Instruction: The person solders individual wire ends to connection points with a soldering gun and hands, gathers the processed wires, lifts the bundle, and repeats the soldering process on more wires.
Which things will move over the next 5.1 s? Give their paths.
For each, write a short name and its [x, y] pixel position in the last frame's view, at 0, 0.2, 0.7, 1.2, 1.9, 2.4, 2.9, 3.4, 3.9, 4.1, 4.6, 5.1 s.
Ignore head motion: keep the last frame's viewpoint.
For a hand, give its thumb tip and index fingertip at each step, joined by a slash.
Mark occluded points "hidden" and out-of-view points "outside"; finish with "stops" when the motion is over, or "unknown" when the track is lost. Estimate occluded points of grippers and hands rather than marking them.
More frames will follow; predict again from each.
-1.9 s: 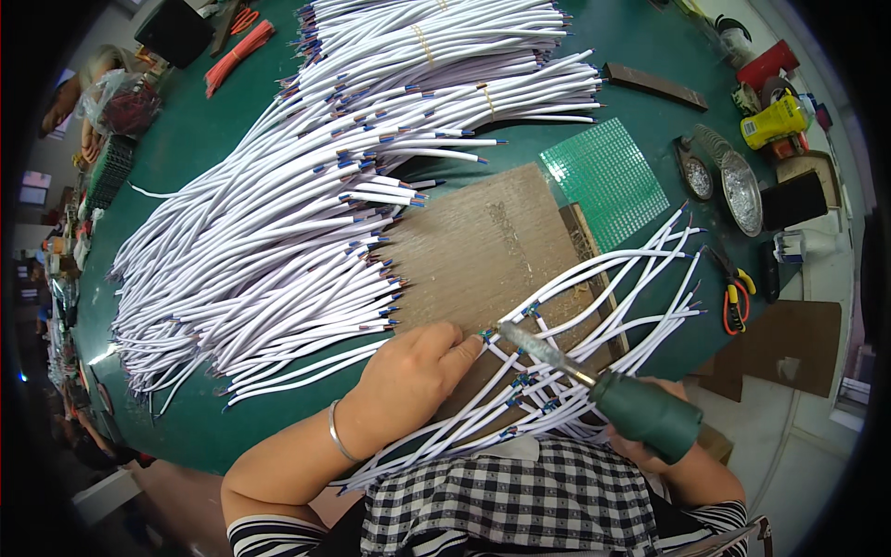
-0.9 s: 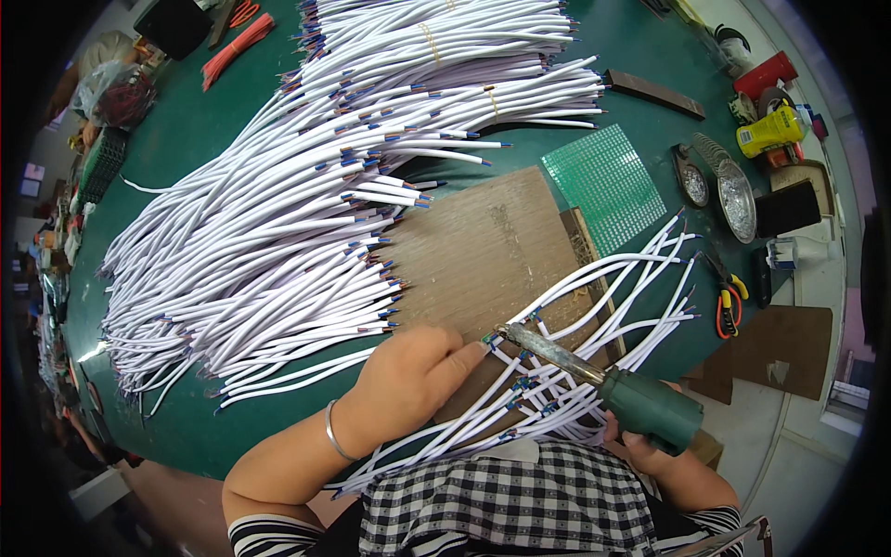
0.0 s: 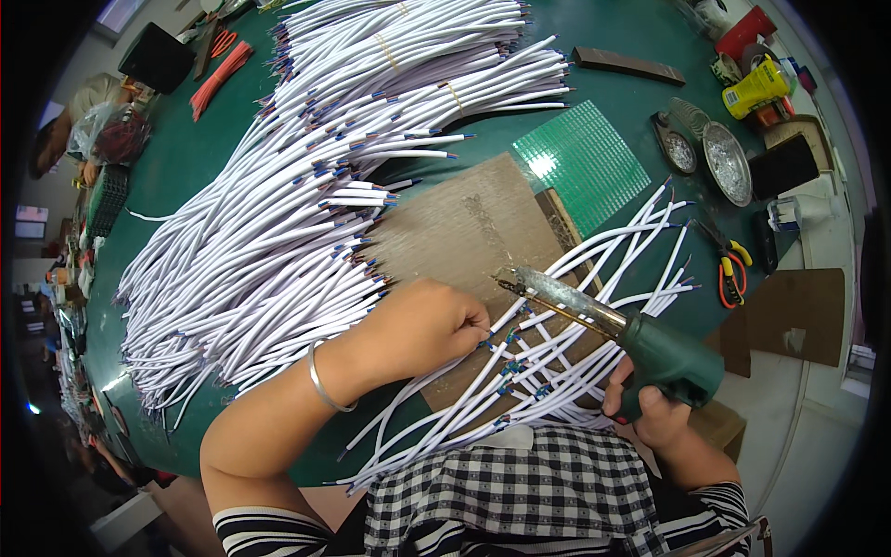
green soldering gun: [649, 343] [648, 339] [642, 327] [640, 325] [637, 297] [556, 263] [538, 249] [617, 297] [606, 388] [604, 388] stops
bundle of joined white wires: [512, 369] [512, 369] [512, 370] [512, 370] [514, 373] [502, 374] [491, 376] [506, 367] [513, 369] stops
left hand: [479, 334]/[479, 327] [480, 338]/[478, 333] [479, 333]/[486, 330] [484, 348]/[487, 345] [498, 342]/[498, 352] [463, 342]/[460, 334] [457, 341]/[465, 323] [449, 353]/[465, 325] stops
right hand: [649, 389]/[621, 362] [646, 389]/[625, 348] [648, 377]/[618, 347] [638, 381]/[617, 335] [646, 345]/[602, 337] [571, 313]/[533, 297] [550, 296]/[512, 309] [614, 357]/[571, 340] [601, 410]/[593, 402] [596, 427]/[586, 404] [594, 423]/[591, 403] [590, 419]/[588, 401]

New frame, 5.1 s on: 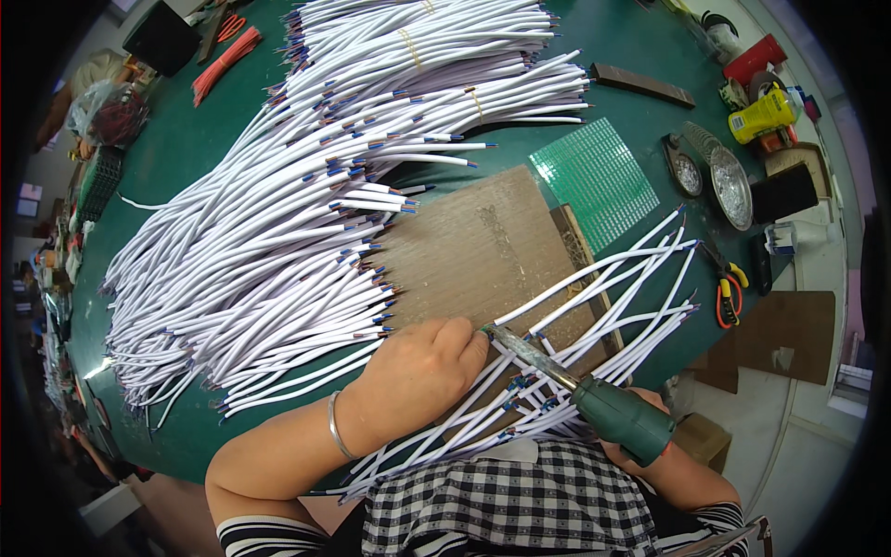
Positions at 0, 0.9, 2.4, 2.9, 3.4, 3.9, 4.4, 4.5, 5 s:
green soldering gun: [599, 402] [659, 357] [669, 284] [629, 288] [631, 256] [580, 252] [582, 271] [575, 271] [562, 274]
bundle of joined white wires: [519, 383] [517, 384] [534, 391] [525, 391] [520, 393] [507, 396] [504, 399] stops
left hand: [461, 366]/[478, 341] [460, 364]/[479, 341] [512, 379]/[516, 367] [515, 356]/[512, 342] [475, 315]/[464, 308] [481, 330]/[479, 322] [479, 335]/[480, 326] [478, 335]/[479, 328] [481, 342]/[482, 334]
right hand: [591, 434]/[590, 416] [649, 407]/[630, 357] [687, 343]/[631, 289] [637, 341]/[601, 298] [646, 315]/[590, 264] [602, 313]/[549, 271] [592, 328]/[546, 285] [592, 329]/[543, 286] [569, 333]/[530, 294]

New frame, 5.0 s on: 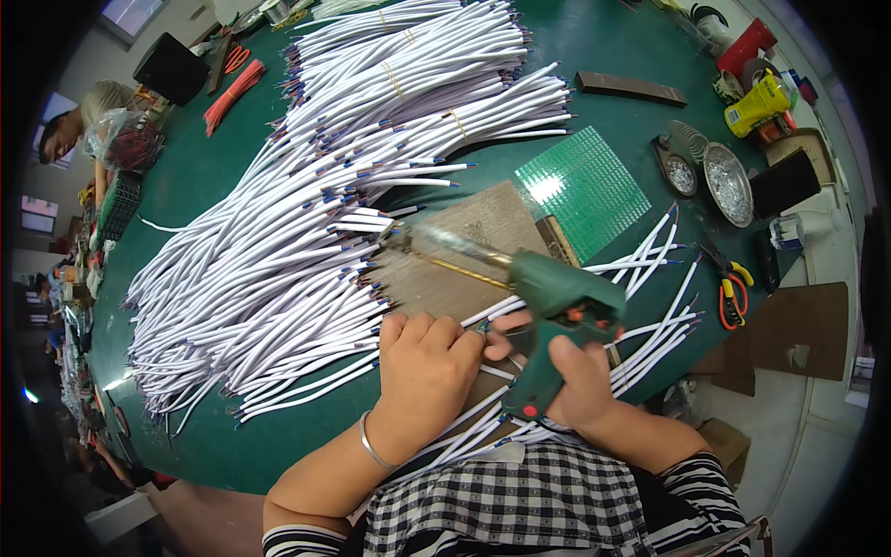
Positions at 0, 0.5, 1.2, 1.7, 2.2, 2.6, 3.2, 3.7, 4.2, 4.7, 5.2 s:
green soldering gun: [544, 283] [625, 361] [601, 384] [594, 385] [594, 385] [595, 385] [632, 369] [669, 360] [792, 246] [724, 183] [719, 202]
bundle of joined white wires: [496, 409] [513, 390] [514, 390] [513, 389] [514, 390] [514, 390] [514, 388] [511, 399] [505, 389] [513, 386] [514, 388]
right hand: [551, 340]/[516, 304] [623, 418]/[598, 374] [600, 410]/[594, 396] [600, 415]/[589, 402] [593, 417]/[589, 399] [592, 418]/[592, 399] [607, 418]/[604, 388] [674, 399]/[648, 364] [807, 282]/[779, 247] [750, 177]/[719, 183] [630, 380]/[580, 356]

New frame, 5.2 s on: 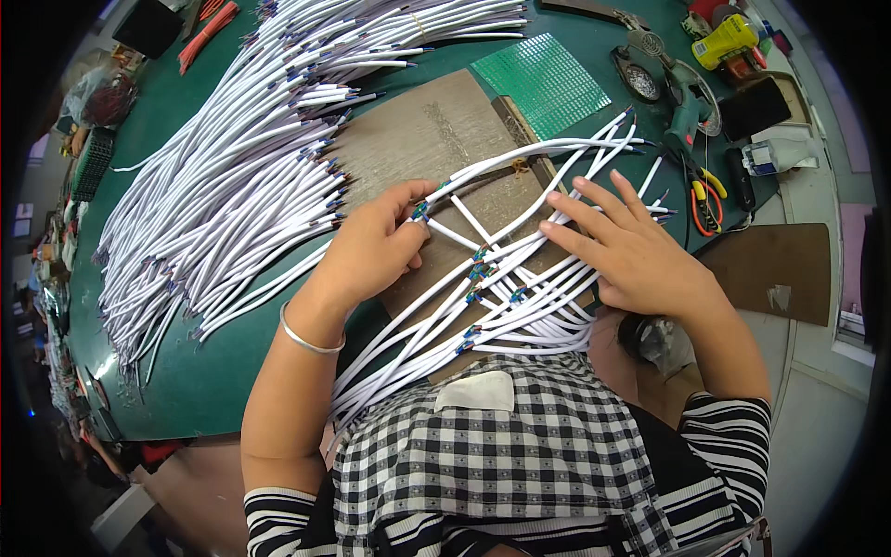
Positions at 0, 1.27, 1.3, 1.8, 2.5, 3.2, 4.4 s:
bundle of joined white wires: [480, 273] [485, 300] [483, 305] [482, 313] [573, 194] hidden [435, 211]
left hand: [419, 230]/[432, 191] [470, 286]/[483, 272] [466, 298]/[481, 284] [490, 368]/[481, 290] [358, 474]/[315, 336] unknown
right hand: [606, 270]/[548, 235] [534, 226]/[499, 201] [540, 225]/[506, 198] [583, 238]/[564, 200] [567, 176]/[602, 138] unknown

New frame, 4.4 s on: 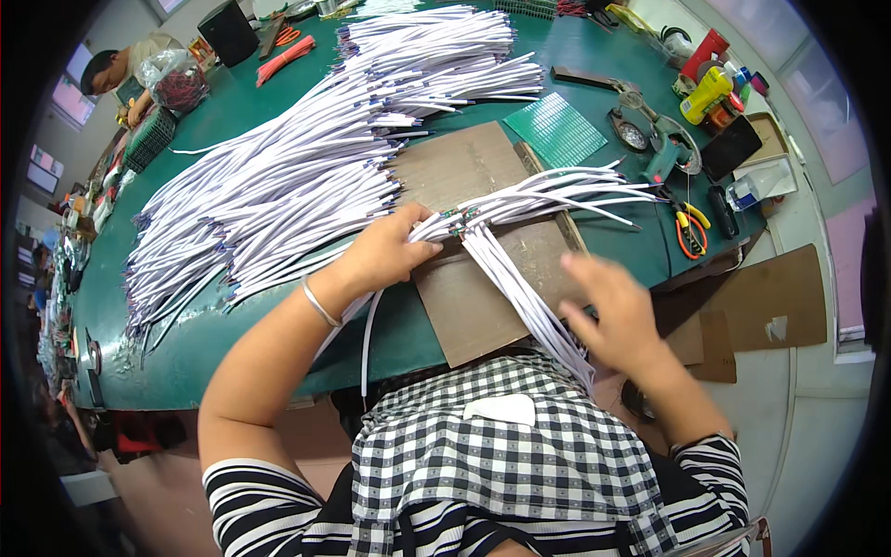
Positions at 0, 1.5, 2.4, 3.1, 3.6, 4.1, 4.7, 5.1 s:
green soldering gun: [664, 150] [662, 146] [756, 162] [683, 139] [589, 123] [525, 150] [527, 161] [535, 160]
bundle of joined white wires: [466, 223] [464, 225] [485, 215] [486, 209] [492, 211] [469, 232] stops
left hand: [437, 253]/[427, 238] [452, 245]/[447, 230] [466, 224]/[472, 207] [474, 216]/[475, 204] [483, 226]/[483, 207] [444, 269]/[439, 255] [468, 247]/[473, 227] [464, 257]/[474, 237]
right hand: [563, 311]/[560, 260] [665, 164]/[665, 175] [748, 162]/[753, 162] unknown

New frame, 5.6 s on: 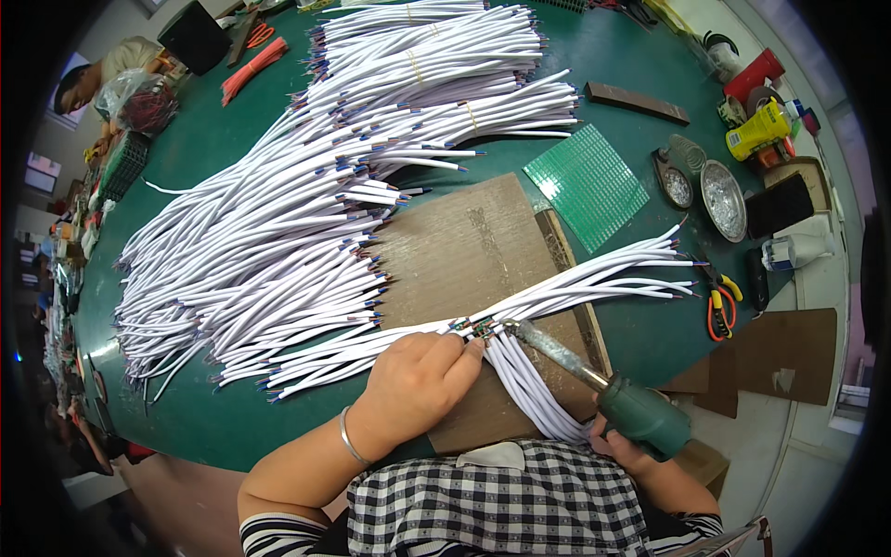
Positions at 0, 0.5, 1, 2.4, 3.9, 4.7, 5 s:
green soldering gun: [626, 405] [607, 417] [601, 419] [608, 417] [660, 333] [567, 283] [646, 375]
left hand: [462, 367]/[473, 348] [464, 365]/[475, 349] [467, 363]/[476, 348] [467, 360]/[473, 348] [485, 379]/[489, 366] [471, 369]/[486, 348] [468, 376]/[482, 351]
right hand: [598, 434]/[593, 414] [583, 431]/[593, 410] [578, 429]/[585, 415] [591, 422]/[592, 410] [637, 392]/[629, 318] [560, 347]/[546, 284] [604, 419]/[601, 356]

